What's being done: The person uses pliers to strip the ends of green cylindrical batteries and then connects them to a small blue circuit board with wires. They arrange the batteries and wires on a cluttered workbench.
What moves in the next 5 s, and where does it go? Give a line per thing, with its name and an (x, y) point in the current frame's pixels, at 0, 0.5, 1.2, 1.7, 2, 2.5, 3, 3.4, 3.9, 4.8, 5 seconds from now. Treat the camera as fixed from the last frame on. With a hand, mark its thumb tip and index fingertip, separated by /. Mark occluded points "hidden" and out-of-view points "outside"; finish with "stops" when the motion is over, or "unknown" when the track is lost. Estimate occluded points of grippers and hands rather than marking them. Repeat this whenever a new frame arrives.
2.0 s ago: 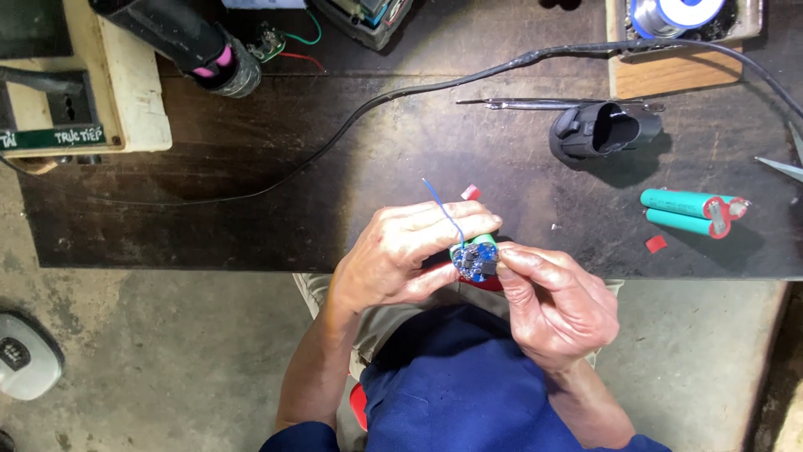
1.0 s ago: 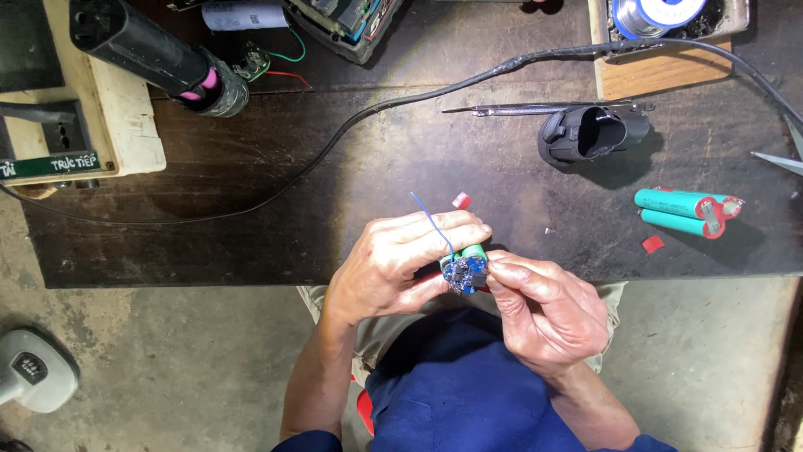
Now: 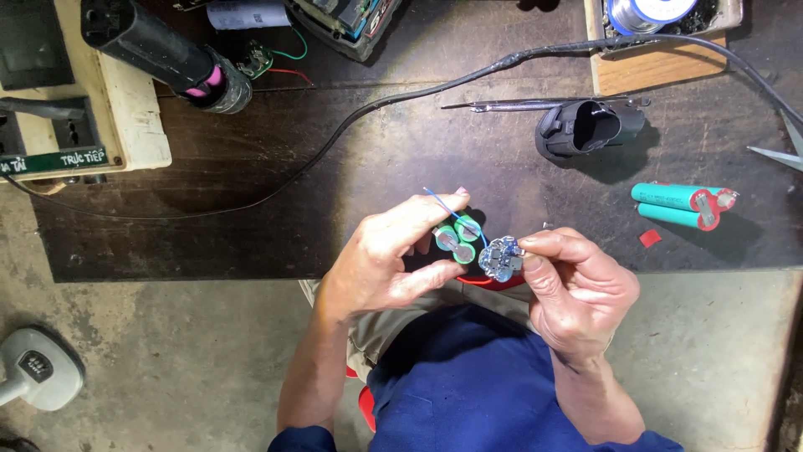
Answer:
small blue circuit board with wires: (501, 259) (510, 257) (496, 254) (476, 255) (472, 254) (468, 258) (466, 261) (470, 261) (472, 263) (459, 253) (468, 286)
left hand: (461, 267)/(463, 199) (454, 268)/(435, 213) (473, 260)/(446, 224) (473, 261)/(444, 247) (459, 259)/(448, 267) (471, 250)/(470, 246) (464, 239)/(450, 261) (459, 241)/(456, 261) (459, 241)/(467, 246) (495, 256)/(457, 261) (488, 255)/(431, 276)
right hand: (528, 255)/(533, 242) (538, 252)/(534, 240) (521, 245)/(523, 236) (501, 244)/(506, 238) (493, 238)/(501, 233) (497, 233)/(501, 231) (500, 239)/(500, 231) (496, 237)/(499, 233) (497, 238)/(500, 232) (531, 236)/(522, 226) (575, 275)/(548, 265)

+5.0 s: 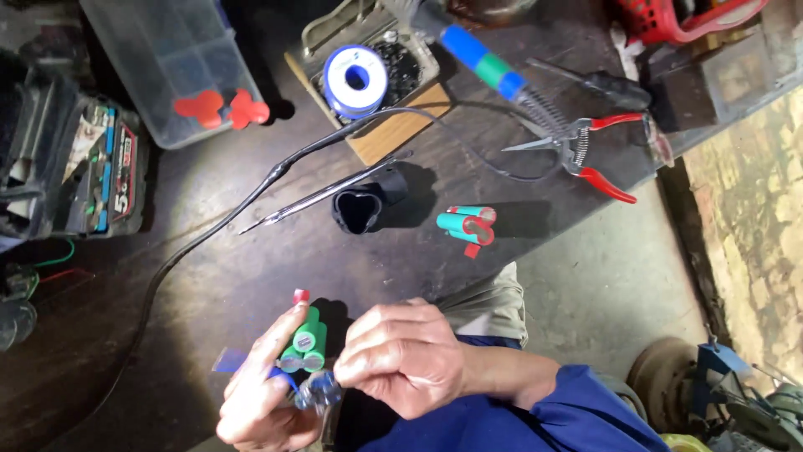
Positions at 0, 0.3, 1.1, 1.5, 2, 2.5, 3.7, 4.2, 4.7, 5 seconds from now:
small blue circuit board with wires: (317, 392) (377, 312) (358, 238) (358, 238) (358, 238) (358, 238) (358, 238) hidden hidden hidden
green three-cell battery pack: (305, 344) (307, 342) (306, 333) (309, 336) (313, 321) (313, 321) (313, 321) hidden hidden hidden
left hand: (317, 361)/(273, 409) (323, 358)/(279, 354) (331, 351)/(275, 340) (340, 342)/(270, 309) (303, 439)/(155, 435) outside outside unknown
right hand: (351, 380)/(339, 371) (398, 308)/(399, 307) (427, 296)/(422, 292) (405, 297)/(409, 295) (400, 291)/(398, 292) (394, 356)/(387, 355) outside outside unknown

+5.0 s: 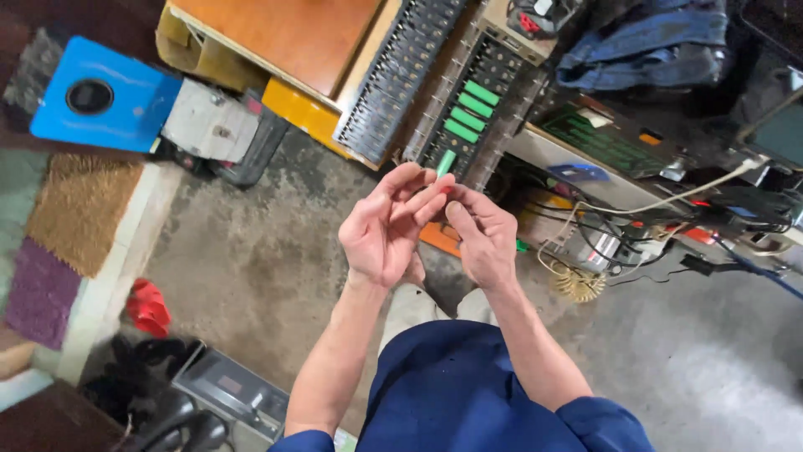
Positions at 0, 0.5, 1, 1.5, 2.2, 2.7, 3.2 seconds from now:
white and blue marker pen: hidden hidden hidden hidden outside (672, 363) outside
left hand: (384, 196)/(418, 167) (334, 47)/(343, 18) outside outside outside (606, 334)/(600, 335) outside
right hand: (451, 205)/(444, 192) (425, 152)/(416, 158) (430, 237)/(426, 241) (477, 265)/(474, 265) (467, 258)/(467, 259) (652, 374)/(659, 375) outside

